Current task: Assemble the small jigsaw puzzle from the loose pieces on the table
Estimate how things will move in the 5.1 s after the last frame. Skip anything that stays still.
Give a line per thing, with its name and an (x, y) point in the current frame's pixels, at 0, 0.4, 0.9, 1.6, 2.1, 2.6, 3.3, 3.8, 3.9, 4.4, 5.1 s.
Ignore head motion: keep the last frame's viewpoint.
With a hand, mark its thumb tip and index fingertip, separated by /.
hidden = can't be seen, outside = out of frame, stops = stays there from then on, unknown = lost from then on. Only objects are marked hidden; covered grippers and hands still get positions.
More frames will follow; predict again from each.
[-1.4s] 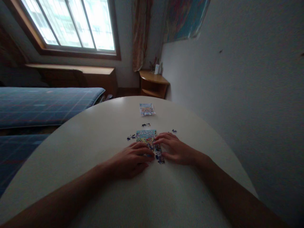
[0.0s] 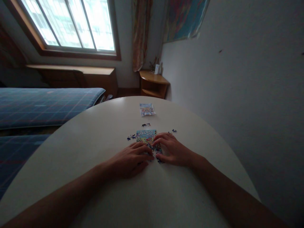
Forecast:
small dark jigsaw piece: (129, 138) (129, 138) (129, 137) (129, 136) (135, 138) (146, 146) (148, 150) stops
left hand: (147, 163)/(155, 163) (135, 140)/(139, 137) (128, 140)/(131, 134) (128, 139)/(133, 133) (135, 139)/(139, 136) (144, 148)/(146, 144) (147, 152)/(148, 145) (149, 153)/(150, 150) stops
right hand: (158, 156)/(153, 147) (157, 156)/(153, 147) (158, 156)/(153, 147) (158, 156)/(153, 146) (157, 155)/(153, 147) (152, 152)/(150, 144) stops

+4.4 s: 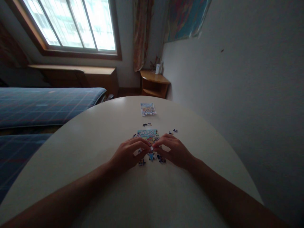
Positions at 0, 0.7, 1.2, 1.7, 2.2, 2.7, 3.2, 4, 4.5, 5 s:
right hand: (154, 150)/(154, 148) (154, 151)/(153, 148) (153, 152)/(153, 149) (153, 154)/(153, 150) (153, 160)/(148, 148) (153, 156)/(149, 145) stops

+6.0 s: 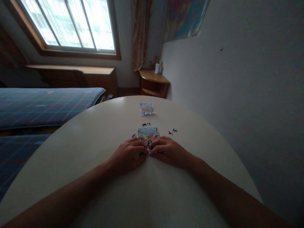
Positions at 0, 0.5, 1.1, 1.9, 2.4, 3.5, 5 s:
left hand: (145, 155)/(149, 157) (145, 155)/(148, 157) (144, 156)/(148, 157) (141, 158)/(149, 145) (142, 151)/(147, 141) (143, 152)/(144, 138) (133, 137)/(135, 135)
right hand: (153, 156)/(151, 156) (152, 156)/(150, 156) (152, 156)/(151, 156) (153, 156)/(151, 156) (153, 156)/(151, 156) (152, 156)/(150, 156) (155, 147)/(152, 145)

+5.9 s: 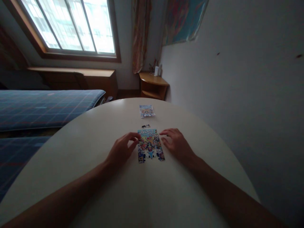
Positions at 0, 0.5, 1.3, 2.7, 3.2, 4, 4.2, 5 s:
small dark jigsaw piece: (138, 140) (147, 148) (149, 148) (148, 148) (146, 146) (147, 147) stops
left hand: (136, 141)/(140, 138) (145, 150)/(146, 145) (145, 149)/(146, 146) (145, 150)/(147, 148) (141, 147)/(144, 147) (143, 147)/(144, 148) (144, 149)/(145, 150) (147, 150)/(149, 146)
right hand: (163, 138)/(159, 135) (150, 153)/(149, 148) (151, 151)/(149, 147) (152, 150)/(146, 147) (152, 149)/(148, 145) (151, 153)/(150, 146) (151, 153)/(151, 148) (152, 150)/(151, 147)

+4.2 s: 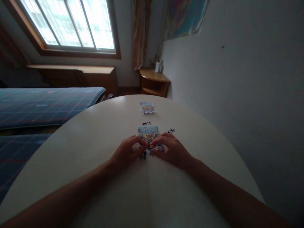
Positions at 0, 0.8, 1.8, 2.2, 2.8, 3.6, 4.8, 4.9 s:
left hand: (145, 146)/(146, 147) (148, 148)/(150, 144) (148, 148)/(150, 144) (148, 147)/(150, 146) (147, 152)/(149, 147) (148, 152)/(149, 146) (147, 147)/(150, 143) (147, 148)/(151, 144)

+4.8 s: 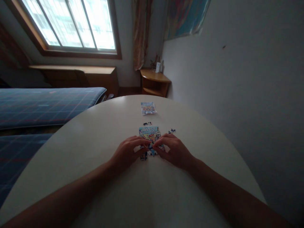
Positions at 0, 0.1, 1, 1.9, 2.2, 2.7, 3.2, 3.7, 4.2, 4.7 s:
left hand: (148, 148)/(151, 144) (148, 148)/(151, 144) (149, 150)/(149, 148) (145, 146)/(147, 144) (145, 151)/(148, 148) (146, 151)/(149, 150) stops
right hand: (155, 148)/(154, 147) (155, 148)/(154, 145) (154, 149)/(154, 148) (155, 148)/(152, 145) (154, 150)/(151, 146) (155, 151)/(151, 146) (155, 151)/(150, 147) (154, 151)/(150, 150) stops

